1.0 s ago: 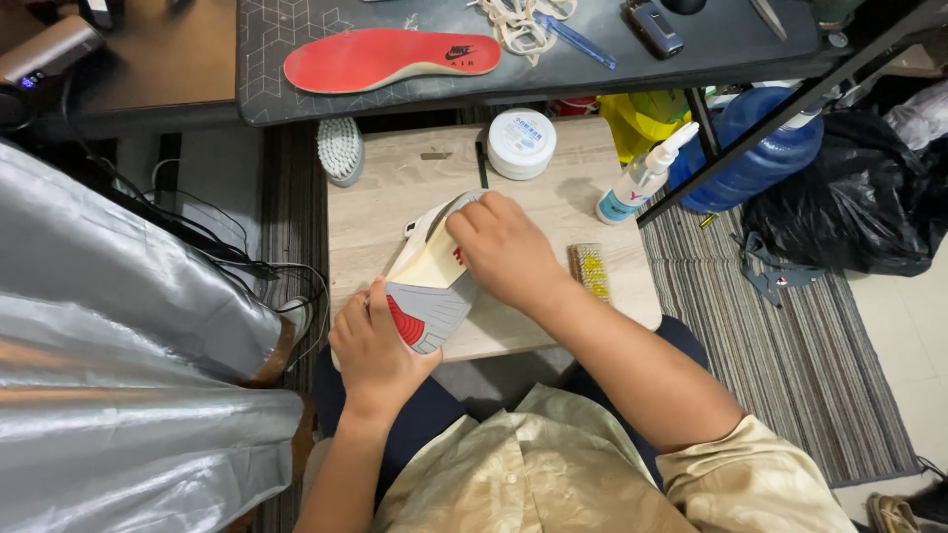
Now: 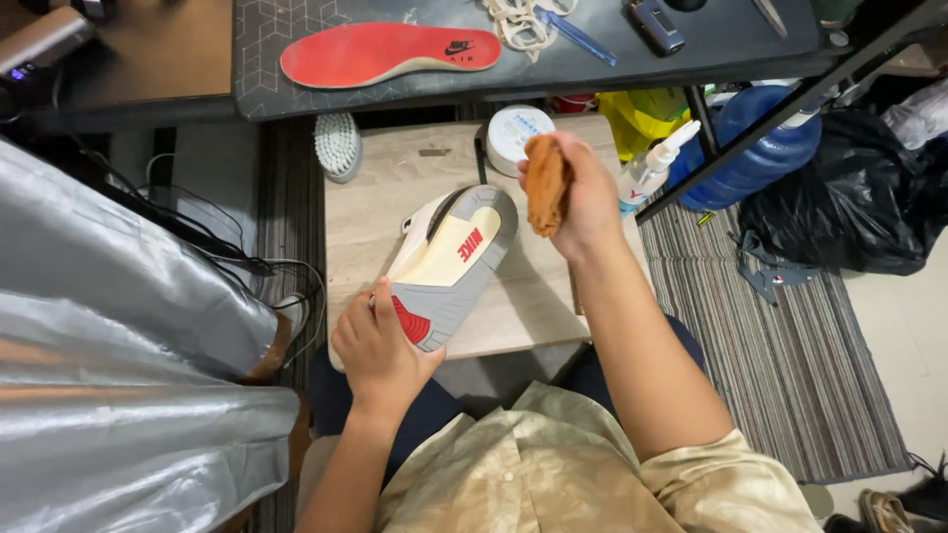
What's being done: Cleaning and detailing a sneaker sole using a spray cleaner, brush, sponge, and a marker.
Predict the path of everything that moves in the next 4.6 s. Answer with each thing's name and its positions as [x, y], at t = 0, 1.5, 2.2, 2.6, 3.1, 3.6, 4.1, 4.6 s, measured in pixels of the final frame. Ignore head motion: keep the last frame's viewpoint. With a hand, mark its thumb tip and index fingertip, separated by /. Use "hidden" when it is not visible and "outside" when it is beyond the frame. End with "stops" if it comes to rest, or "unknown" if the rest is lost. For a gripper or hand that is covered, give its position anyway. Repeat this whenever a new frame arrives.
white and grey Nike sneaker: [447, 266] [449, 272] [463, 276] [462, 290] [473, 293] [426, 277] stops
orange-brown cloth: [545, 185] [553, 250] [615, 310] [615, 326] [629, 336] [494, 282] [516, 295] [516, 295]
left hand: [441, 330]/[381, 282] [436, 341]/[378, 282] [440, 355]/[350, 316] [435, 374]/[348, 328] [448, 380]/[364, 323] [427, 355]/[349, 309] [453, 356]/[370, 298] [454, 351]/[373, 295]
right hand: [562, 138]/[549, 139] [545, 231]/[537, 194] [593, 276]/[581, 224] [595, 288]/[585, 235] [597, 296]/[592, 238] [488, 294]/[490, 258] [557, 73]/[555, 60] [498, 196]/[501, 199]

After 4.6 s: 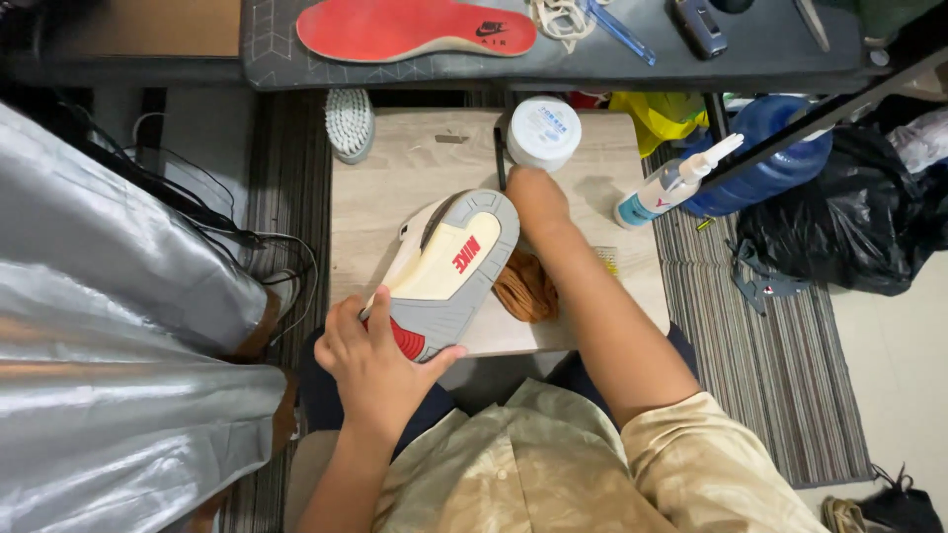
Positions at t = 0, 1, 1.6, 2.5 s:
white and grey Nike sneaker: [444, 272] [432, 281] [430, 290] [435, 288]
thin black marker pen: [501, 160] [583, 255] [572, 245] [590, 274]
left hand: [461, 351]/[383, 289] [426, 353]/[415, 262] [453, 330]/[416, 262] [464, 334]/[419, 264]
right hand: [512, 191]/[514, 194] [536, 264]/[539, 250] [524, 250]/[520, 252] [548, 271]/[537, 267]

